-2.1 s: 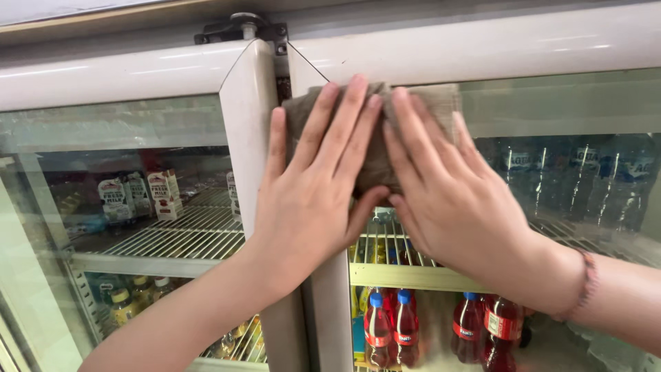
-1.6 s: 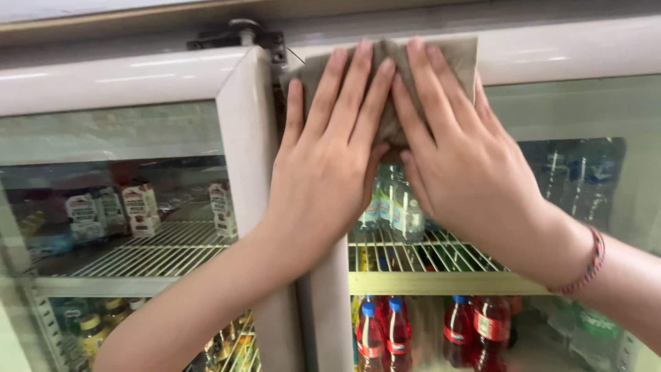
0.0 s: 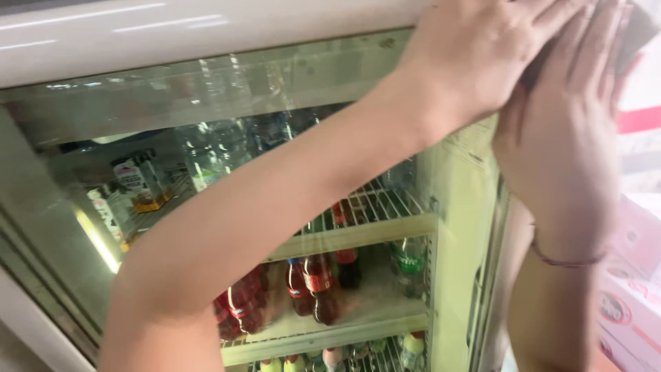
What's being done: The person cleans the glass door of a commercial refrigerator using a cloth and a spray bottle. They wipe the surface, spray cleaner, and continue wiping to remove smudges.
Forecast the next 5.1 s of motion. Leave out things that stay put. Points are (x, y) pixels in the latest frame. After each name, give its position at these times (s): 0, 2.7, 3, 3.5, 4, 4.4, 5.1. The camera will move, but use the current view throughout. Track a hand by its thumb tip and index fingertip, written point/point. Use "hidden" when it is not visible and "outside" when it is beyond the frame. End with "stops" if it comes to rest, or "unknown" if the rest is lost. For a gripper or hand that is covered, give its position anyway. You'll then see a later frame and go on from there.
grey-brown cleaning cloth: (563, 36) (140, 331) outside (214, 351) outside (299, 337) (369, 356)
right hand: (524, 87)/(594, 8) (158, 362)/(158, 330) outside outside/(229, 340) outside (309, 351)/(313, 318) outside/(382, 346)

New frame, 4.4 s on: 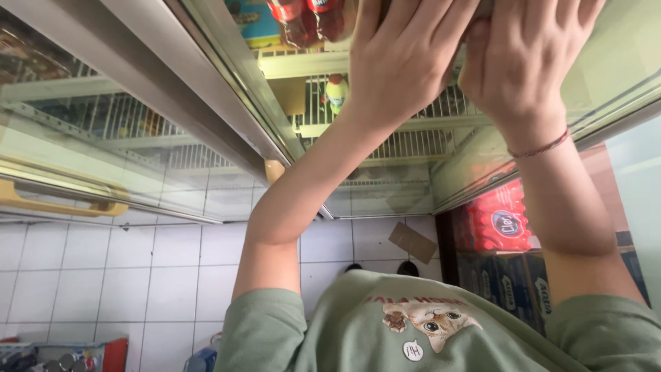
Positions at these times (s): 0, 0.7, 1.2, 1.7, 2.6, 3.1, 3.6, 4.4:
grey-brown cleaning cloth: (475, 16) (542, 61) (472, 162) (513, 141) (607, 93) (639, 99) (511, 148) (402, 186)
left hand: (436, 44)/outside (502, 88)/(531, 56) (462, 162)/(481, 143) (634, 66)/outside (576, 111)/(608, 86) (609, 125)/(658, 105) (482, 157)/(520, 143) (386, 195)/(398, 176)
right hand: (486, 39)/outside (550, 86)/(557, 52) (466, 170)/(475, 147) outside (591, 114)/(610, 86) (620, 124)/outside (493, 164)/(510, 140) (408, 203)/(408, 180)

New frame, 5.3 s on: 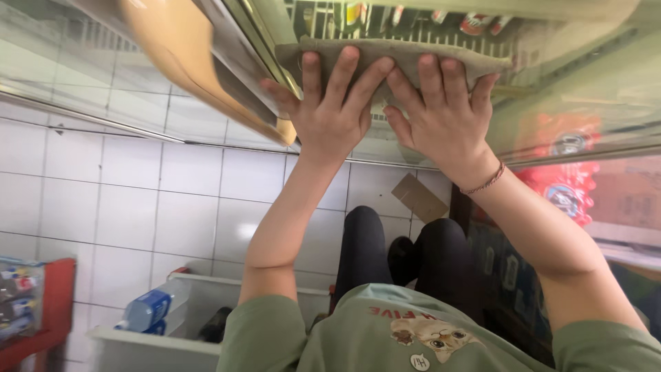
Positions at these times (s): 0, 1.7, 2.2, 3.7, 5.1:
grey-brown cleaning cloth: (393, 70) (422, 119) (524, 140) (626, 134) (420, 117)
left hand: (360, 77)/(388, 53) (461, 137)/(447, 107) (524, 160)/(561, 152) (611, 152)/(636, 129) (436, 122)/(416, 107)

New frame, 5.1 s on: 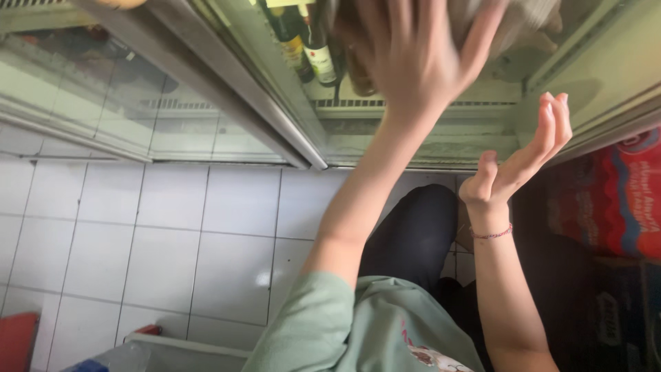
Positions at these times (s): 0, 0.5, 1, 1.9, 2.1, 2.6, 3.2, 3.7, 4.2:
grey-brown cleaning cloth: (449, 21) (356, 144) (341, 90) (392, 148) (401, 158) (452, 74) (559, 85) (477, 165) hidden
left hand: (485, 20)/(437, 1) (381, 139)/(348, 120) (376, 82)/(330, 61) unknown
right hand: (490, 149)/(550, 101) (403, 150)/(427, 112) (401, 159)/(418, 133) (441, 183)/(451, 157) (455, 192)/(467, 168) (486, 196)/(500, 176) (524, 205)/(539, 190) (546, 221)/(561, 206) (550, 216)/(565, 202)

